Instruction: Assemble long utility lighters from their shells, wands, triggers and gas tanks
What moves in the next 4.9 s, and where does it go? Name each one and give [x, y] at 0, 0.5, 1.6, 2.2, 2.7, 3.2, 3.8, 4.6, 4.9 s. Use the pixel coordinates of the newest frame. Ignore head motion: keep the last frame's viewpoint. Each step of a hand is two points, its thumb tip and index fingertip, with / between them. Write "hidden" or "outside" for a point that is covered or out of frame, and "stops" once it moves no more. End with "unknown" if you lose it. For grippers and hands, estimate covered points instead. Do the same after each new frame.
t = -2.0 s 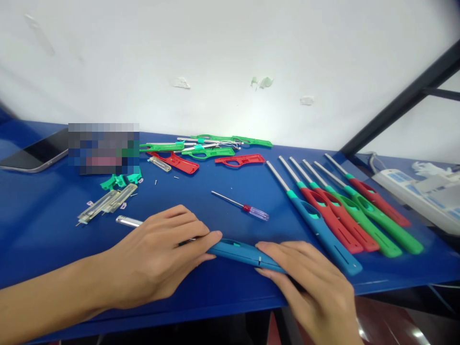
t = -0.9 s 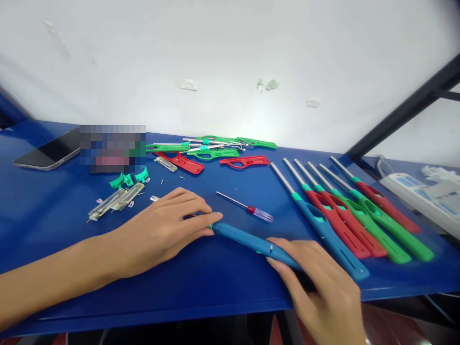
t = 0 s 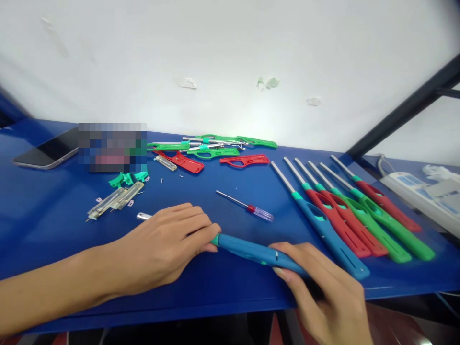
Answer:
blue utility lighter: [230, 243] [231, 244] [219, 243] [228, 258] [224, 251] [192, 235] stops
small screwdriver with purple and red handle: [249, 207] [249, 207] [249, 207] [249, 207] [249, 207] [243, 205] [246, 209] [252, 206] [275, 207]
left hand: [215, 237]/[220, 238] [216, 239]/[221, 235] [212, 247]/[219, 230] [226, 261]/[232, 257] [216, 244]/[223, 246] [181, 193]/[187, 194] [162, 178]/[162, 183] [172, 192]/[187, 188] [175, 213]/[201, 219]
right hand: [280, 266]/[271, 253] [281, 268]/[273, 250] [266, 262]/[263, 250] [263, 270]/[255, 253] [255, 265]/[248, 244] [259, 213]/[259, 194] [257, 213]/[262, 213] [267, 212]/[267, 208] [293, 208]/[289, 202]

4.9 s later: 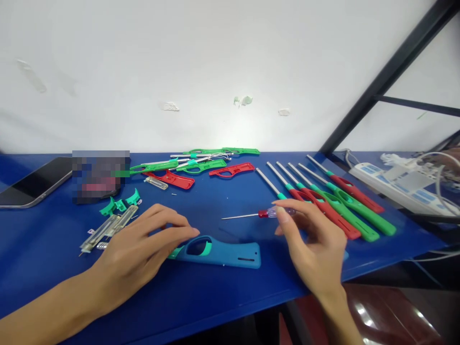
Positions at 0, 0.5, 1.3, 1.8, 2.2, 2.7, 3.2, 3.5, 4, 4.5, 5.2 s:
small screwdriver with purple and red handle: [261, 214] [253, 233] [251, 236] [250, 242] [314, 255] [345, 246] [322, 232] [313, 228] [303, 222] [305, 227] [310, 231]
left hand: [173, 233]/[198, 235] [198, 243]/[209, 244] [198, 245]/[205, 248] [196, 246]/[206, 249] [237, 255]/[247, 253] [273, 246]/[281, 244] [260, 242]/[274, 250] [254, 249]/[273, 247] [259, 245]/[269, 246] [258, 244]/[268, 250] [257, 245]/[270, 246]
right hand: [276, 211]/[273, 207] [271, 229]/[269, 225] [268, 229]/[268, 227] [263, 238]/[270, 237] [313, 246]/[309, 240] [316, 243]/[317, 236] [295, 226]/[297, 228] [289, 219]/[289, 225] [282, 209]/[281, 216] [288, 205]/[285, 216] [294, 211]/[293, 220]

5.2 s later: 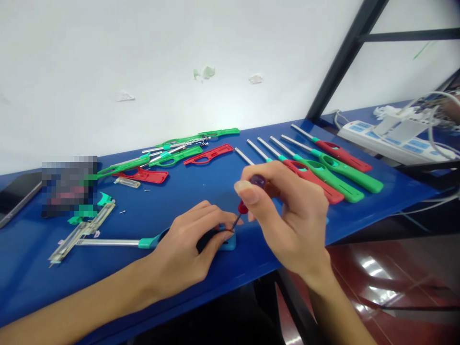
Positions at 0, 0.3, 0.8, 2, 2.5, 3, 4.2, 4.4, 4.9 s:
small screwdriver with purple and red handle: [243, 207] [242, 211] [241, 211] [240, 212] [232, 220] [234, 216] [231, 215] [226, 214] [223, 226]
left hand: [226, 228]/[239, 227] [228, 231]/[240, 231] [226, 233]/[236, 235] [221, 236]/[239, 232] [224, 231]/[236, 234] [222, 237]/[238, 232] [232, 231]/[241, 236] [230, 230]/[239, 237] [229, 234]/[239, 238]
right hand: [231, 187]/[239, 198] [228, 194]/[233, 201] [226, 196]/[231, 203] [229, 198]/[232, 204] [226, 210]/[224, 214] [229, 205]/[230, 208] [241, 199]/[223, 187] [230, 210]/[214, 200] [230, 220]/[213, 215]

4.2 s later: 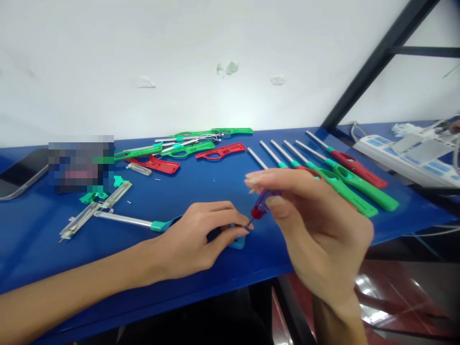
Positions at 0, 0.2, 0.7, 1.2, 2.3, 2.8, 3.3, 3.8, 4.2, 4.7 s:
small screwdriver with purple and red handle: [257, 212] [255, 210] [250, 221] [250, 219] [246, 220] [247, 224] [242, 223] [241, 218] [244, 221] [245, 225]
left hand: [244, 229]/[252, 235] [241, 228]/[251, 236] [240, 231]/[250, 237] [225, 237]/[246, 242] [232, 238]/[249, 240] [240, 233]/[245, 233] [240, 234]/[245, 234] [240, 232]/[241, 231] stops
right hand: [266, 197]/[256, 182] [254, 207]/[251, 193] [254, 217]/[245, 209] [252, 214]/[244, 198] [251, 213]/[254, 200] [248, 223]/[252, 209] [245, 222]/[246, 220] [242, 222]/[240, 209] [250, 216]/[242, 206] [256, 218]/[247, 202]

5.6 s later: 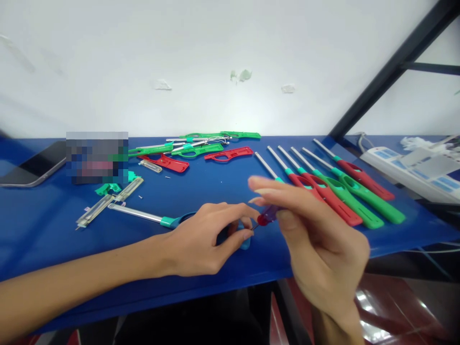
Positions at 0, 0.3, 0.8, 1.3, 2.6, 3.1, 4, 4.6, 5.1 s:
small screwdriver with purple and red handle: [263, 219] [259, 226] [257, 226] [260, 222] [254, 227] [248, 227] [253, 224] [252, 227] [251, 223]
left hand: [248, 233]/[257, 228] [248, 234]/[256, 235] [247, 235]/[253, 242] [245, 231]/[258, 240] [242, 233]/[248, 243] [241, 233]/[248, 244] [239, 235]/[253, 240] [239, 234]/[252, 242] [239, 234]/[249, 244]
right hand: [274, 212]/[259, 197] [248, 227]/[252, 210] [264, 225]/[270, 211] [265, 217]/[269, 204] [262, 224]/[251, 216] [263, 222]/[257, 214] [267, 218]/[256, 203] [258, 219]/[258, 222] [255, 220]/[256, 218]

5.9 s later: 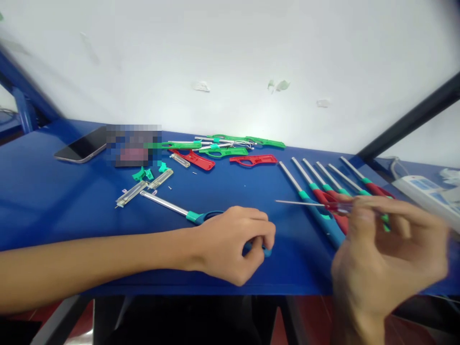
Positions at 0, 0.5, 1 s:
blue utility lighter: [206, 218] [206, 223] [203, 229]
small screwdriver with purple and red handle: [327, 205] [276, 201] [281, 204]
left hand: [258, 248]/[266, 258] [257, 271]/[264, 276] [246, 272]/[258, 288]
right hand: [348, 203]/[365, 208] [278, 214]/[275, 212] [257, 247]/[246, 229]

